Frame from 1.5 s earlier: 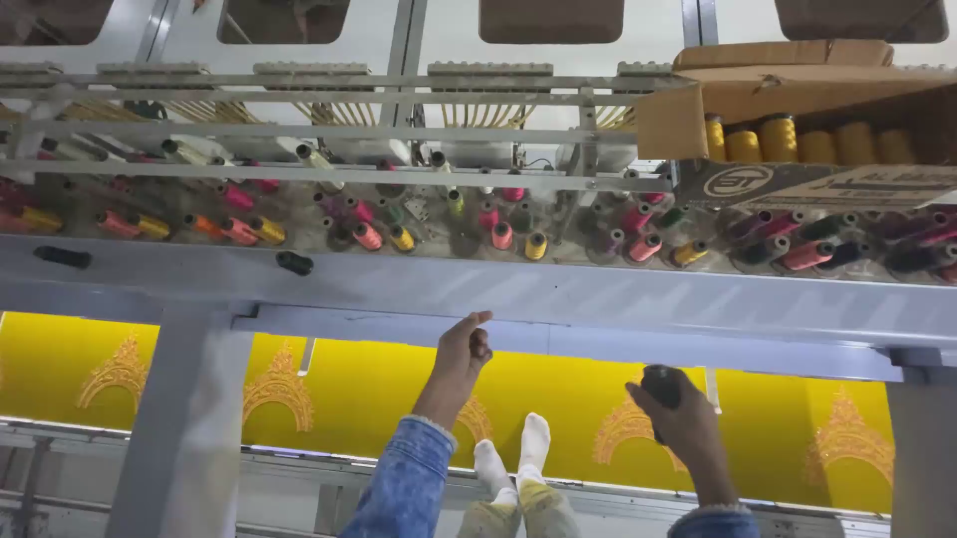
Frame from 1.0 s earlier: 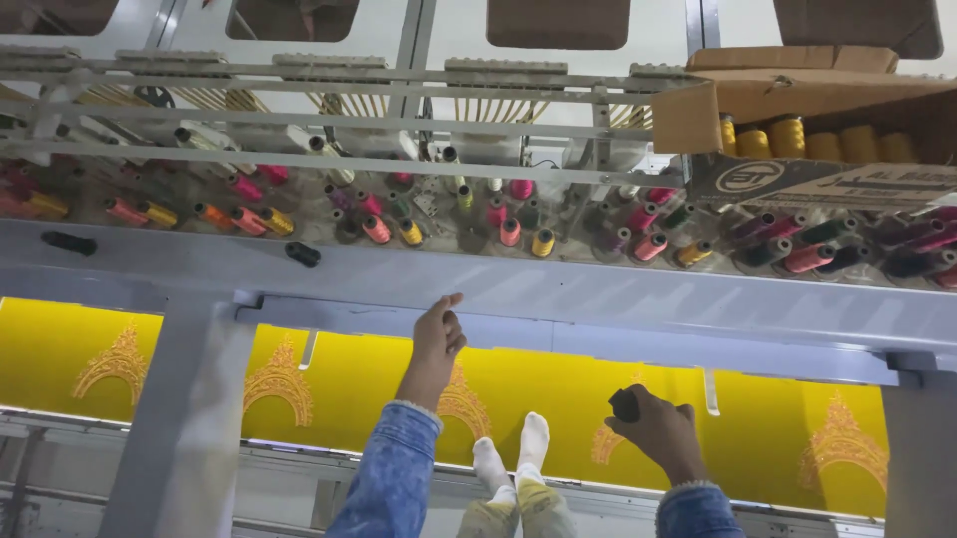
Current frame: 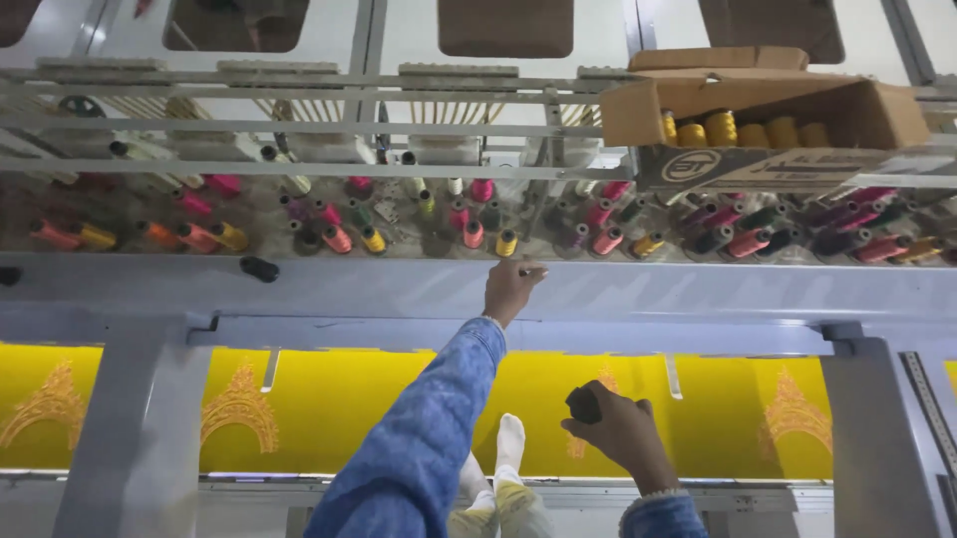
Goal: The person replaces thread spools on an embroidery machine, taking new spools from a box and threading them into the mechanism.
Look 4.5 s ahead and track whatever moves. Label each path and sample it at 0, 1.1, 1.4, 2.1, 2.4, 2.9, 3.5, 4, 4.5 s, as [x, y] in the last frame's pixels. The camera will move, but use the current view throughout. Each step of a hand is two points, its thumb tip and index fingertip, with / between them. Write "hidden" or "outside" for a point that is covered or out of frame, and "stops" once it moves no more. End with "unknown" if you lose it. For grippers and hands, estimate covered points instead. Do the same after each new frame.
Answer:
cardboard box of yellow spools: [766, 126] [766, 126] [766, 126] [766, 126] [766, 126] [766, 126] [766, 126] [759, 124] [878, 128]
empty black spool: [585, 403] [606, 410] [559, 390] [530, 366] [542, 365] [548, 278] [544, 270] stops
yellow thread spool: [692, 136] [692, 136] [692, 136] [692, 136] [692, 136] [692, 136] [692, 136] [671, 133] [779, 139]
yellow thread spool: [668, 129] [668, 129] [668, 129] [668, 129] [668, 129] [668, 129] [668, 129] [643, 125] [747, 133]
left hand: [547, 272]/[546, 269] [534, 256]/[528, 257] [543, 336]/[549, 368] [524, 332]/[496, 355] [482, 306]/[460, 329] [419, 347]/[408, 351] [611, 125]/[587, 112] [629, 129]/[613, 140] [739, 129]/[711, 150]
right hand: [564, 423]/[586, 398] [585, 427]/[605, 410] [531, 402]/[540, 384] [509, 378]/[513, 366] [516, 384]/[525, 363] [538, 290]/[546, 268] [623, 345]/[617, 333] outside unknown

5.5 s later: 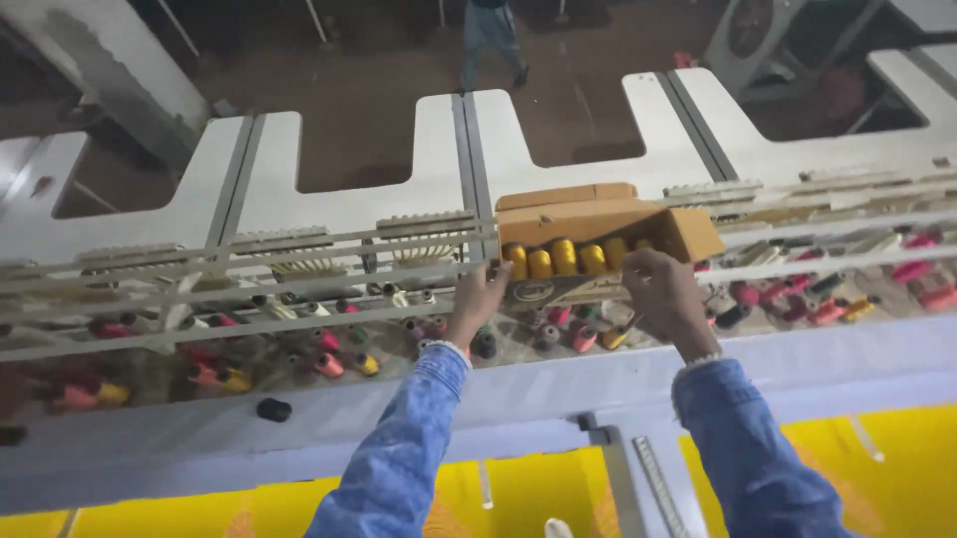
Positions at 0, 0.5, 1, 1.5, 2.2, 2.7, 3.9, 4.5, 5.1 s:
cardboard box of yellow spools: [598, 248] [656, 234] [660, 234] [642, 248] stops
empty black spool: [484, 345] [484, 345] [484, 345] [484, 345] [484, 345] [484, 345] [484, 345] [507, 353] [539, 432]
yellow thread spool: [540, 265] [593, 258] [599, 249] [608, 234] [435, 413] [458, 465] [456, 409] [471, 370] [493, 353]
yellow thread spool: [516, 263] [568, 258] [569, 256] [573, 256] [582, 257] stops
left hand: [511, 257]/[494, 264] [558, 257]/[545, 264] [557, 262]/[548, 276] [616, 259]/[595, 236] [469, 423]/[455, 396] [460, 460]/[453, 454] [442, 416]/[460, 411] [482, 377]/[461, 359] [483, 391]/[490, 397]
right hand: [620, 275]/[621, 263] [587, 256]/[592, 251] [585, 261]/[612, 239] [609, 273]/[591, 243] [522, 439]/[506, 449] outside [515, 450]/[500, 453] [504, 365]/[511, 344] [528, 424]/[533, 417]

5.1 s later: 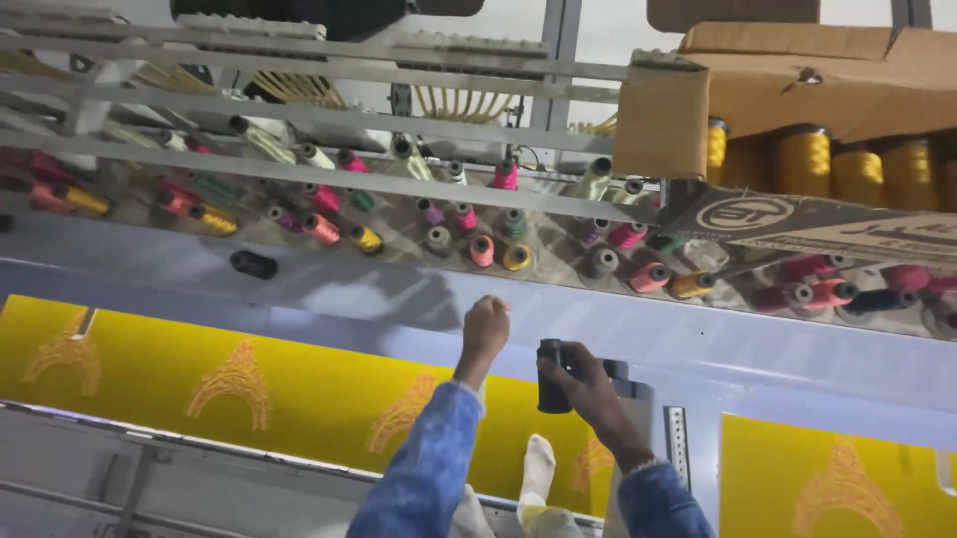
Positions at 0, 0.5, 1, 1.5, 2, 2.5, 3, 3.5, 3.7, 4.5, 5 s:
empty black spool: [552, 377] [556, 460] outside [558, 410] [497, 358] [492, 348] [493, 362] [498, 358] [502, 363] [545, 386] [618, 421]
left hand: [500, 299]/[507, 307] [505, 387]/[524, 391] [531, 386]/[544, 378] [493, 379]/[503, 389] [497, 356]/[503, 368] [477, 332]/[488, 333] [484, 348]/[497, 352] [480, 351]/[494, 344] [483, 352]/[497, 346] [491, 355]/[505, 360] [482, 361]/[497, 369]
right hand: [541, 362]/[550, 352] [544, 440]/[543, 407] [606, 512]/[582, 461] [549, 394]/[559, 345] [480, 323]/[492, 302] [528, 322]/[538, 302] [506, 375]/[530, 354] [546, 390]/[546, 376] [522, 396]/[516, 388] [549, 376]/[572, 355] [590, 417]/[613, 392]

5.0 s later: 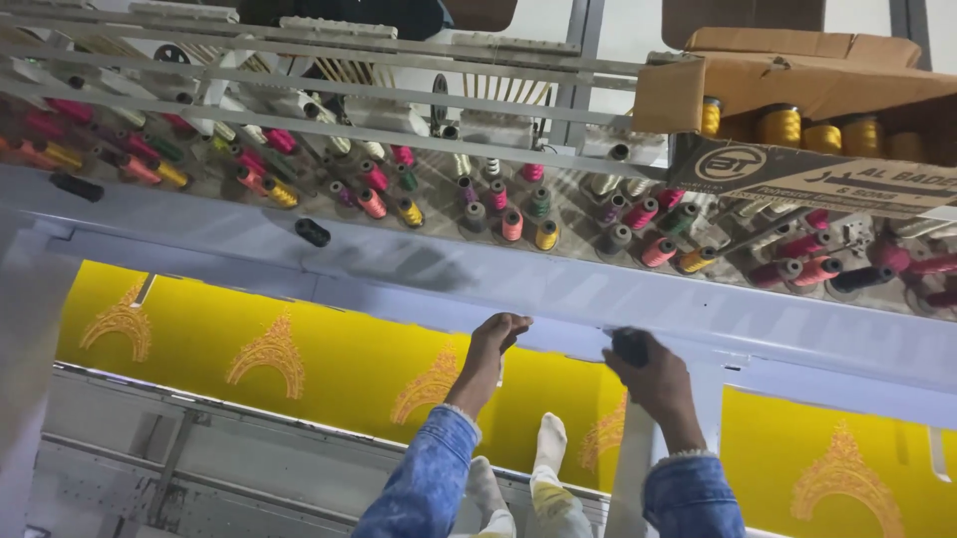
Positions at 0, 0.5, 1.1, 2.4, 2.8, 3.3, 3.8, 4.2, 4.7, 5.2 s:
cardboard box of yellow spools: [812, 129] [812, 129] [812, 129] [812, 129] [812, 129] [812, 129] [843, 128] [867, 130] outside outside
empty black spool: [630, 347] [639, 418] [659, 433] [581, 334] [557, 290] [569, 278] stops
yellow thread spool: [710, 117] [710, 117] [710, 117] [710, 117] [710, 117] [710, 117] [700, 113] [712, 109] [837, 141] [942, 154]
left hand: [510, 314]/[523, 321] [478, 325]/[493, 321] [460, 307]/[470, 304] [525, 350]/[513, 357] [496, 339]/[488, 327] [674, 140]/[676, 127] [695, 125]/[689, 134] [711, 126]/[705, 125] [816, 146]/[803, 129] [883, 155]/[857, 143]
right hand: [605, 356]/[625, 340] [626, 435]/[641, 423] [640, 447]/[662, 436] [561, 326]/[575, 318] [550, 300]/[559, 277] [683, 306]/[685, 278] [883, 211]/[886, 178] [900, 197]/[906, 186] outside outside

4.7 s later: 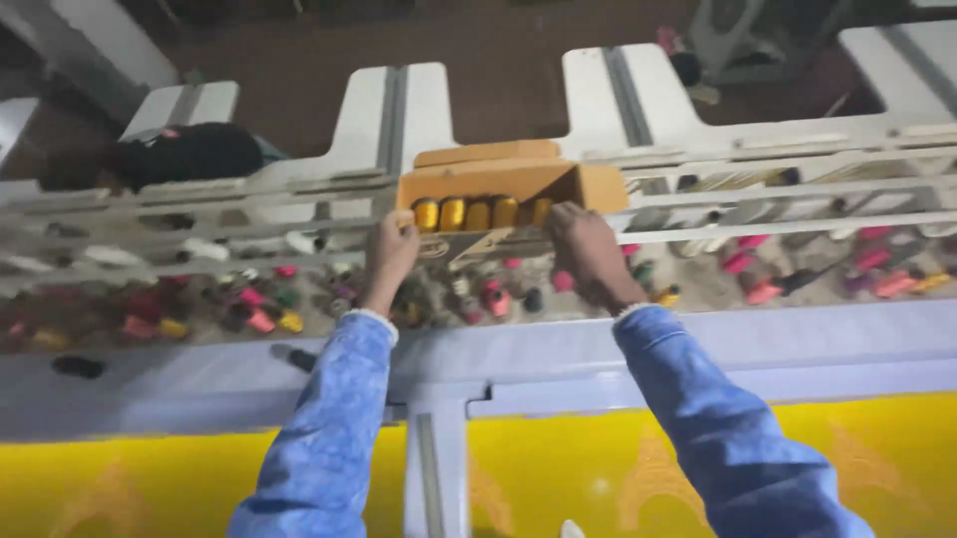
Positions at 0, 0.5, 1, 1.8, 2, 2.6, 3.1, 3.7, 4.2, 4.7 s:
cardboard box of yellow spools: [501, 205] [537, 197] [575, 194] [704, 162] [704, 156] [709, 163] stops
yellow thread spool: [426, 214] [493, 205] [509, 204] [639, 176] [621, 178] [636, 137] [525, 261] [510, 345] [520, 413] [548, 364]
left hand: [410, 221]/[410, 211] [451, 217]/[448, 211] [486, 211]/[481, 198] [618, 189]/[608, 167] [612, 195]/[596, 172] [619, 187]/[565, 149] [526, 265]/[485, 259] [527, 364]/[493, 325] [523, 405]/[534, 393] [551, 367]/[542, 353]
right hand: [557, 232]/[553, 227] [596, 211]/[591, 210] [632, 215]/[623, 210] [676, 161]/[669, 156] [608, 184]/[606, 170] [647, 172]/[630, 134] [605, 292]/[583, 269] [581, 437]/[560, 448] [618, 415]/[604, 431] [581, 422]/[570, 424]

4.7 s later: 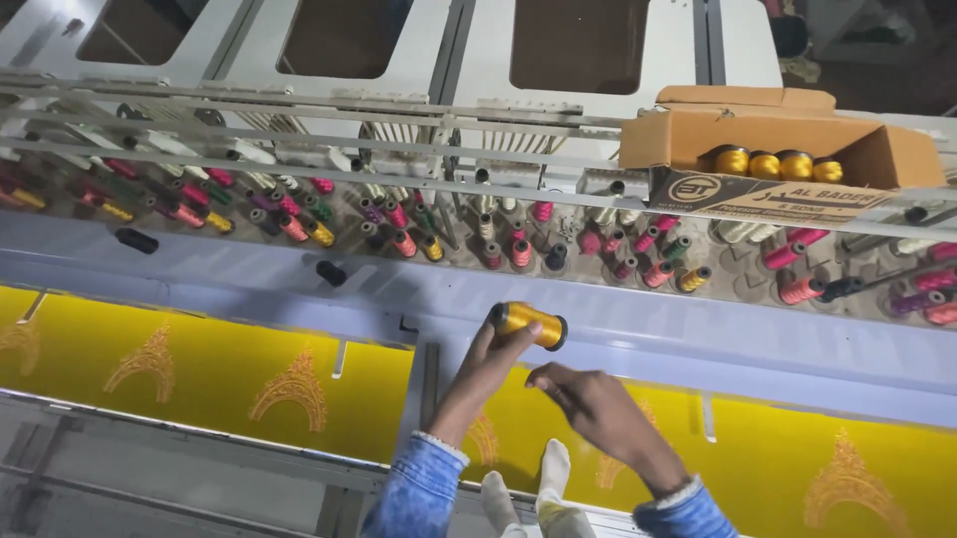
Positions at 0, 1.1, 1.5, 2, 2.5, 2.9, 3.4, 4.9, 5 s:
empty black spool: [556, 257] [556, 257] [556, 257] [556, 257] [560, 253] [591, 278] [586, 328] [596, 406] [602, 409]
yellow thread spool: [529, 324] [481, 312] [485, 306] [490, 303] [517, 274] [549, 255] [557, 261] stops
left hand: [530, 327]/[529, 312] [457, 311]/[478, 316] [460, 300]/[481, 313] [485, 296]/[485, 305] [528, 281]/[509, 273] [554, 264]/[541, 252] [532, 301]/[540, 307] [558, 338]/[567, 340] [546, 327]/[553, 329]
right hand: [539, 385]/[531, 384] [642, 353]/[631, 354] [578, 403]/[560, 402] [636, 371]/[654, 345] [553, 264]/[571, 250] [578, 294]/[595, 280] [591, 321]/[574, 321] [596, 403]/[582, 392] [608, 413]/[594, 386]

